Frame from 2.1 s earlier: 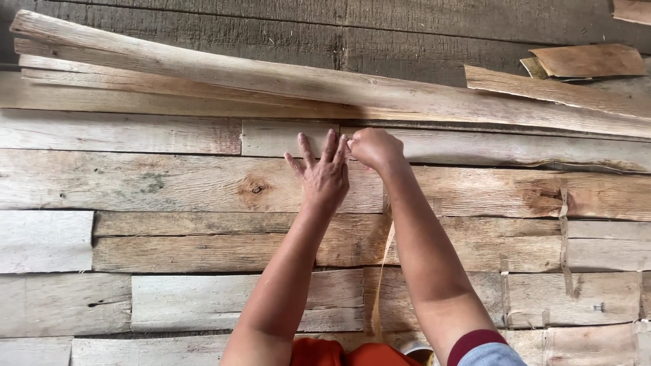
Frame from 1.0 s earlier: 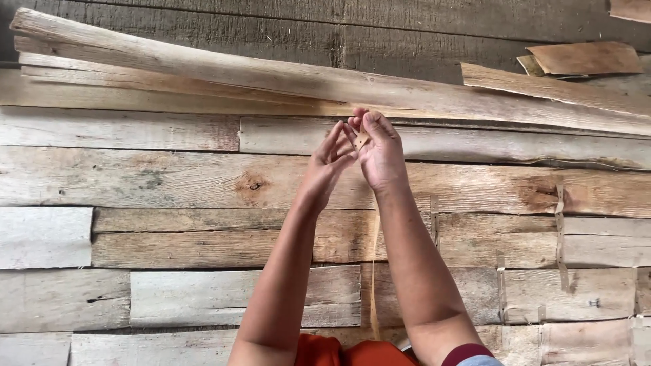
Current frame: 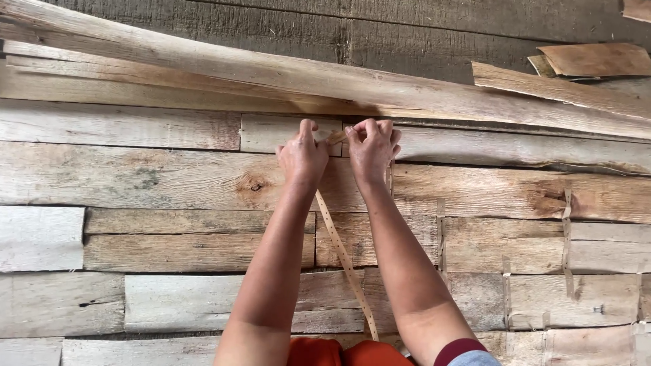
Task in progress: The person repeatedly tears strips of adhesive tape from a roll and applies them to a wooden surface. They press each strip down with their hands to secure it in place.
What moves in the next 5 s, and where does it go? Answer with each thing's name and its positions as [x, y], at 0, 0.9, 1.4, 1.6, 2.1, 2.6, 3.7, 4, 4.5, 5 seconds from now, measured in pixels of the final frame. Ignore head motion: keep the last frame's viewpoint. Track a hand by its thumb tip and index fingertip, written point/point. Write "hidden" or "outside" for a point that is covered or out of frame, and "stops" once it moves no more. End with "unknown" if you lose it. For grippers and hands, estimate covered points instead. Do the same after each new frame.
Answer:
perforated brown tape strip: [339, 247] [340, 250] [342, 248] [341, 249] [333, 232] [351, 228] [349, 241] [350, 241] [353, 242] [348, 254]
left hand: [325, 142]/[315, 131] [323, 153]/[322, 136] [327, 162]/[332, 138] [332, 159]/[340, 139] [326, 134]/[321, 116] [325, 129]/[334, 107] [326, 154]/[346, 132] [325, 156]/[347, 130] [339, 148]/[348, 127] [342, 143]/[348, 126]
right hand: [348, 131]/[357, 135] [328, 138]/[356, 131] [335, 142]/[356, 132] [343, 135]/[360, 131] [353, 131]/[356, 133] [342, 159]/[338, 167] [341, 166]/[336, 169] [339, 164]/[334, 167] [341, 161]/[337, 172] [342, 175]/[339, 188]

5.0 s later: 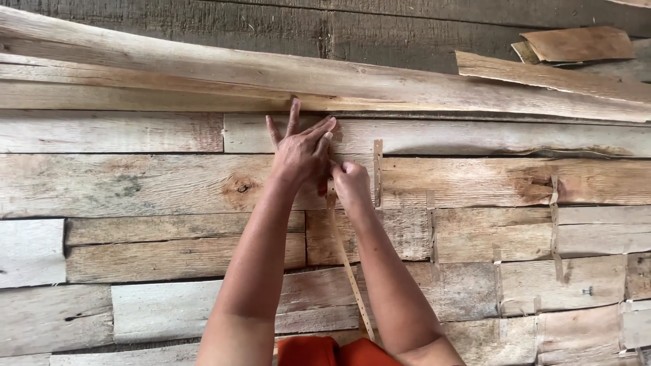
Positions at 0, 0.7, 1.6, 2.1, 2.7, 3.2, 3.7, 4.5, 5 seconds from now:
perforated brown tape strip: [341, 249] [342, 246] [367, 287] [371, 286] [373, 273] [373, 252] [372, 260] [400, 339] outside
left hand: [329, 137]/[334, 119] [333, 158]/[334, 121] [332, 166]/[327, 112] [332, 164]/[321, 107] [330, 169]/[321, 108] [330, 149]/[331, 111] [329, 151]/[332, 115] [431, 307]/[438, 302] outside
right hand: [331, 170]/[328, 183] [332, 171]/[329, 179] [331, 132]/[361, 123] [334, 118]/[349, 116] [341, 130]/[330, 119] [332, 126]/[353, 120] [321, 165]/[350, 146] [474, 275]/[478, 274] [487, 320]/[493, 315]

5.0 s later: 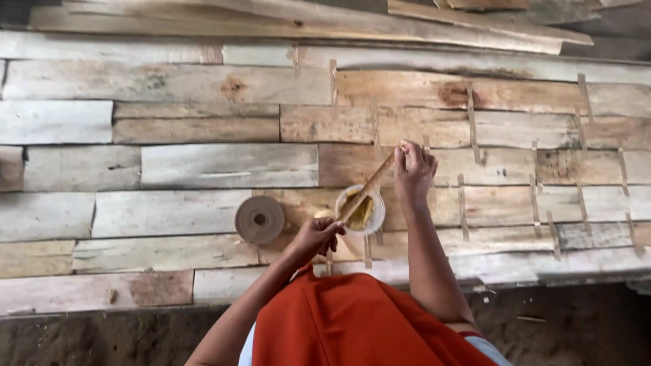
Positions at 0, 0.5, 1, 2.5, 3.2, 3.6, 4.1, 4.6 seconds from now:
perforated brown tape strip: [367, 187] [368, 201] [377, 186] [285, 131] [283, 109] [252, 148] [261, 142] [275, 140]
left hand: [342, 223]/[344, 233] [345, 227]/[346, 237] [345, 219]/[346, 232] [299, 69]/[296, 66] [286, 52]/[292, 53] [287, 84]/[289, 89] [291, 193]/[292, 193] [265, 198]/[270, 185]
right hand: [398, 150]/[402, 146] [423, 167]/[436, 150] [350, 235]/[344, 209] [309, 78]/[313, 64] [305, 59]/[299, 66] [290, 46]/[286, 77] [265, 121]/[260, 129] [287, 81]/[294, 85]

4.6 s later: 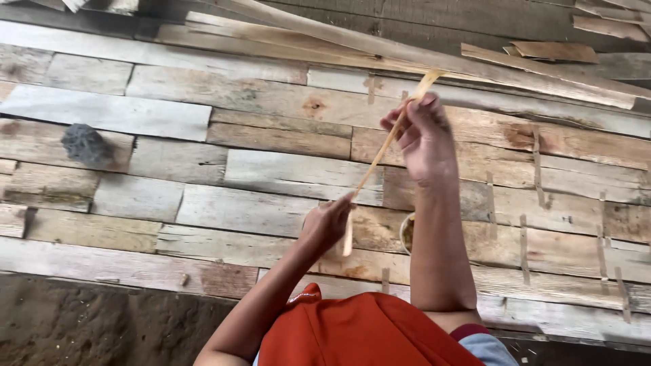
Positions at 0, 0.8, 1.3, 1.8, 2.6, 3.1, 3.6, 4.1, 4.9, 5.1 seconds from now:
perforated brown tape strip: [379, 155] [313, 120] [321, 135] [323, 137] [305, 116] [295, 106] [293, 130] stops
left hand: [350, 207]/[356, 196] [302, 106]/[295, 84] [311, 92]/[310, 71] [311, 91]/[313, 75] [307, 94]/[314, 78] [306, 74]/[306, 61] [295, 77]/[291, 68] [298, 81]/[292, 77] [298, 78]/[296, 76] [299, 80]/[298, 76]
right hand: [414, 104]/[418, 108] [324, 57]/[325, 63] [313, 77]/[316, 81] [321, 83]/[321, 89] [309, 47]/[307, 43] [315, 43]/[317, 44] [315, 76]/[318, 76] [318, 75]/[324, 75] [300, 79]/[322, 75] [304, 83]/[323, 76]

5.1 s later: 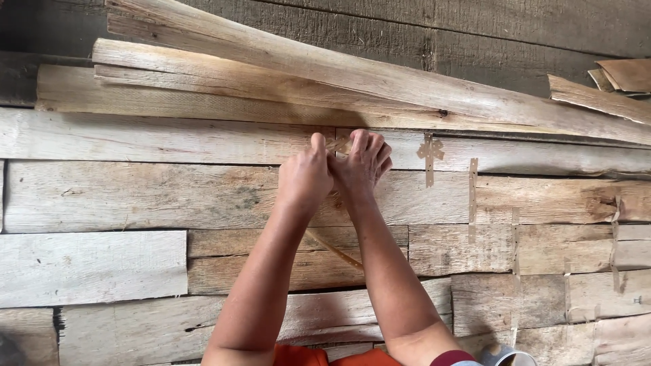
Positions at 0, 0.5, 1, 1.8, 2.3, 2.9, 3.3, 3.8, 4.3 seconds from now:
perforated brown tape strip: [325, 244] [345, 263] [332, 253] [344, 261] [323, 244] [360, 279] [356, 248] [349, 209] [342, 194]
long curved veneer strip: [429, 88] [429, 88] [428, 80] [425, 70] [431, 70] stops
long split veneer strip: [259, 81] [259, 81] [260, 71] [268, 70] stops
long flat tan veneer strip: [256, 110] [256, 110] [255, 99] [263, 97] stops
left hand: [322, 164]/[320, 155] [332, 183]/[332, 158] [314, 161]/[304, 137] [300, 166]/[297, 137] [323, 153]/[312, 113] [305, 187]/[305, 135] [337, 166]/[339, 158] [339, 147]/[338, 144] [339, 141]/[345, 134]
right hand: [324, 153]/[354, 142] [334, 149]/[354, 136] [366, 118]/[378, 116] [305, 97]/[321, 65] [343, 173]/[331, 179] [355, 218]/[354, 227] [354, 213]/[352, 220] [346, 200]/[342, 208] [340, 189]/[335, 195]

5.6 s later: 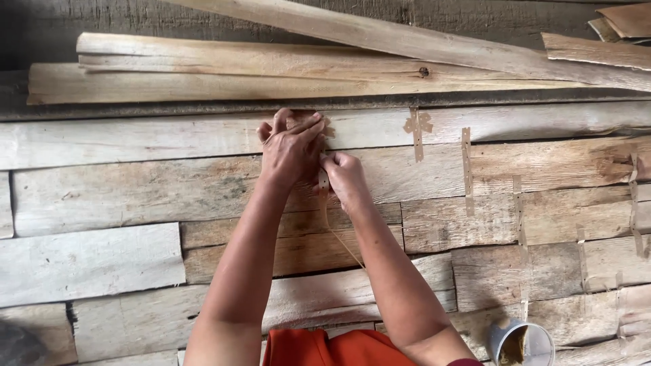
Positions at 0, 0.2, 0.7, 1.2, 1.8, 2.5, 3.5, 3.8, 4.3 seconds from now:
perforated brown tape strip: [325, 208] [324, 209] [333, 194] [338, 202] [413, 272] outside [481, 351] outside outside
plastic cup with yellow contents: [523, 345] [523, 345] [523, 345] [523, 345] [523, 345] [516, 346] [452, 349] stops
left hand: [319, 138]/[322, 127] [319, 138]/[323, 124] [310, 134]/[317, 113] [309, 130]/[313, 103] [383, 295]/[384, 283] outside outside outside outside
right hand: [318, 157]/[315, 170] [321, 155]/[316, 167] [324, 136]/[320, 146] [328, 130]/[323, 140] [421, 295]/[422, 270] [546, 353]/[545, 336] outside outside/[436, 354] outside

